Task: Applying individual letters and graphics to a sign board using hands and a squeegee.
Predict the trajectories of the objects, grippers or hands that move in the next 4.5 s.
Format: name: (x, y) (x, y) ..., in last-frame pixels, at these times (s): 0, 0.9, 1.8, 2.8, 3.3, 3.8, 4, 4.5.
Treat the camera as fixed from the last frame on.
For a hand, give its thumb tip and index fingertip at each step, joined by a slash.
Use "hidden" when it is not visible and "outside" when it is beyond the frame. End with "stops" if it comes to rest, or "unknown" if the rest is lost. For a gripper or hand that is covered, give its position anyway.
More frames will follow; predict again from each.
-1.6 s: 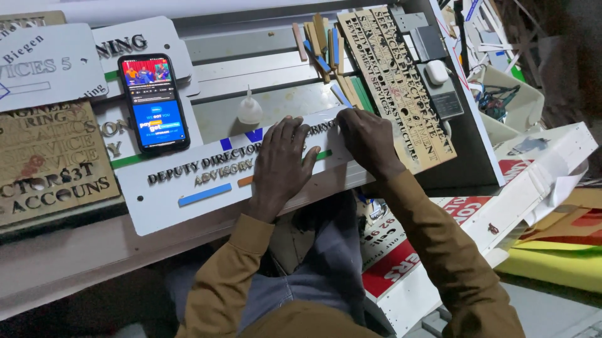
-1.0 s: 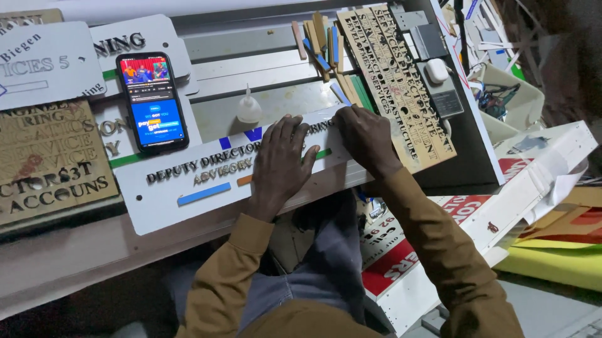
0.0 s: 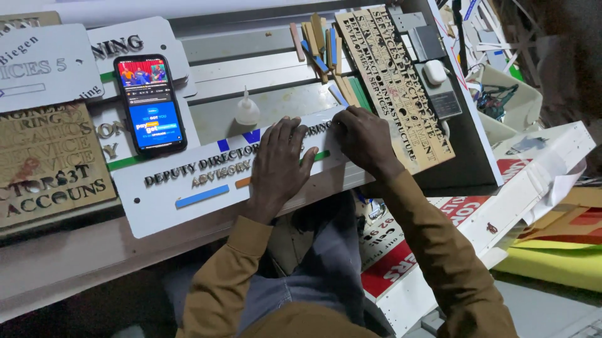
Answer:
left hand: (319, 149)/(305, 131) (320, 149)/(305, 131) (320, 150)/(307, 133) (321, 150)/(308, 133) (320, 150)/(308, 133) (320, 150)/(308, 133) (326, 152)/(322, 131) (332, 146)/(330, 132)
right hand: (338, 124)/(335, 123) (350, 118)/(349, 114) (344, 113)/(345, 109) (349, 118)/(346, 113) (353, 107)/(350, 110) (356, 110)/(357, 107) (346, 137)/(352, 123) (351, 129)/(351, 131)

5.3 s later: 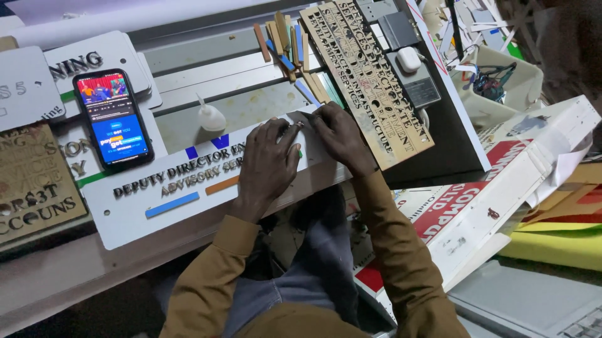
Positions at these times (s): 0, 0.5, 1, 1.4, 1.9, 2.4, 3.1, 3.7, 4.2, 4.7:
large black and grey vinyl scrap: (301, 120) (299, 121) (300, 123) (300, 127) (301, 125) (300, 125) (303, 135) stops
left hand: (298, 144)/(300, 126) (297, 144)/(299, 127) (298, 144)/(297, 129) (298, 144)/(298, 129) (296, 145)/(297, 128) (298, 145)/(296, 128) (297, 146)/(293, 123) (299, 146)/(291, 132) (289, 154)/(285, 131) (293, 153)/(286, 130)
right hand: (313, 119)/(310, 120) (316, 118)/(311, 119) (316, 121)/(309, 121) (314, 130)/(309, 123) (315, 138)/(313, 121) (312, 123)/(303, 121) (301, 117)/(297, 119) (303, 119)/(302, 110) (313, 158)/(313, 152) (309, 152)/(309, 154)

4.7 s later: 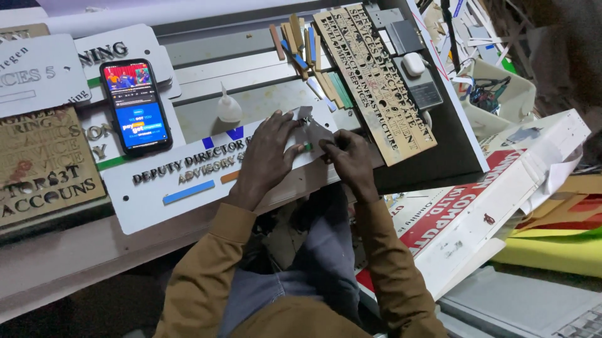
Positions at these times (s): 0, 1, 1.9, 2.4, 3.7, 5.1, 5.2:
large black and grey vinyl scrap: (315, 132) (311, 134) (298, 116) (300, 113) (288, 110) (279, 103) (279, 103)
left hand: (306, 146)/(300, 124) (303, 144)/(300, 123) (293, 136)/(293, 139) (288, 128)/(289, 133) (284, 131)/(279, 128) (279, 132)/(281, 111) (279, 134)/(279, 109)
right hand: (322, 145)/(322, 147) (313, 131)/(319, 136) (298, 123)/(296, 113) (303, 136)/(307, 136) (327, 119)/(326, 125) (290, 111)/(292, 110) (288, 111)/(289, 111)

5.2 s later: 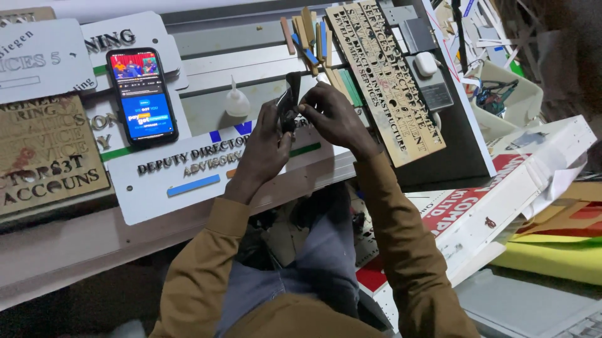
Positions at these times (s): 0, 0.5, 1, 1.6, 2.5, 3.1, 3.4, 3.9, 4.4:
large black and grey vinyl scrap: (290, 100) (283, 107) (291, 123) (274, 129) (275, 135) (258, 129) (251, 129) (238, 130) (261, 122)
left hand: (288, 131)/(290, 106) (289, 137)/(293, 115) (276, 143)/(286, 132) (273, 140)/(273, 136) (279, 153)/(273, 132) (273, 125)/(271, 121) (266, 125)/(261, 123) (256, 132)/(249, 127) (274, 150)/(268, 129)
right hand: (298, 109)/(299, 109) (301, 111)/(299, 109) (301, 140)/(294, 116) (294, 140)/(288, 118) (294, 139)/(287, 115) (294, 139)/(287, 115) (293, 140)/(288, 115) (293, 142)/(287, 116) (270, 178)/(281, 163)

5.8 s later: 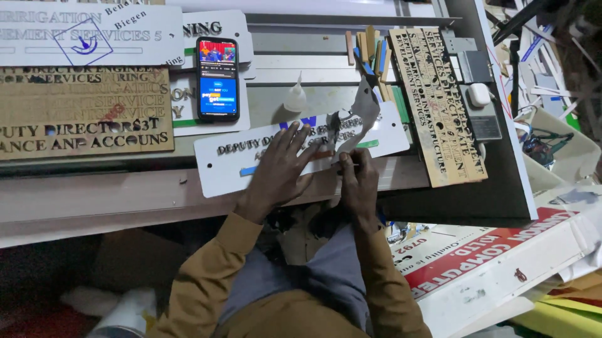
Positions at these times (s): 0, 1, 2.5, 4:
large black and grey vinyl scrap: (356, 117) (369, 130) (349, 137) (349, 137)
left hand: (311, 177)/(318, 144) (320, 172)/(325, 150) (305, 148)/(313, 150) (282, 159)/(278, 165)
right hand: (344, 153)/(345, 158) (343, 154)/(343, 162) (288, 173)/(299, 166) (285, 164)/(287, 162)

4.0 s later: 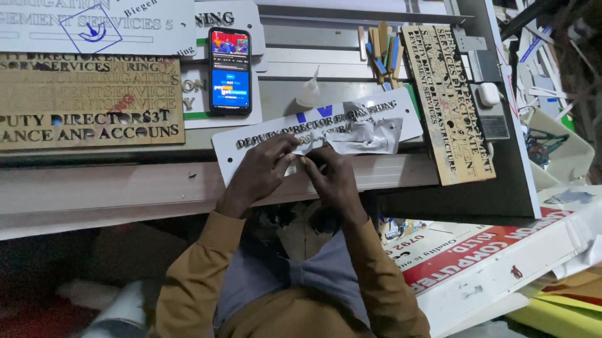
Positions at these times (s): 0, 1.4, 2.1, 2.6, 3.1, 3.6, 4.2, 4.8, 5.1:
small black vinyl scrap: hidden hidden hidden hidden (240, 151) (250, 152) (249, 140) (262, 136) (268, 135)
left hand: (297, 154)/(292, 159) (273, 160)/(264, 165) (256, 167)/(252, 166) (248, 158)/(249, 155) (229, 162)/(220, 142) (233, 147)/(238, 148) (230, 148)/(235, 140) (244, 151)/(247, 141) (253, 149)/(251, 139)
right hand: (300, 159)/(300, 157) (292, 157)/(287, 153) (271, 160)/(274, 159) (252, 161)/(253, 156) (251, 151)/(256, 153) (248, 163)/(251, 144) (257, 147)/(256, 144) (258, 141)/(266, 145) (258, 140)/(265, 142)

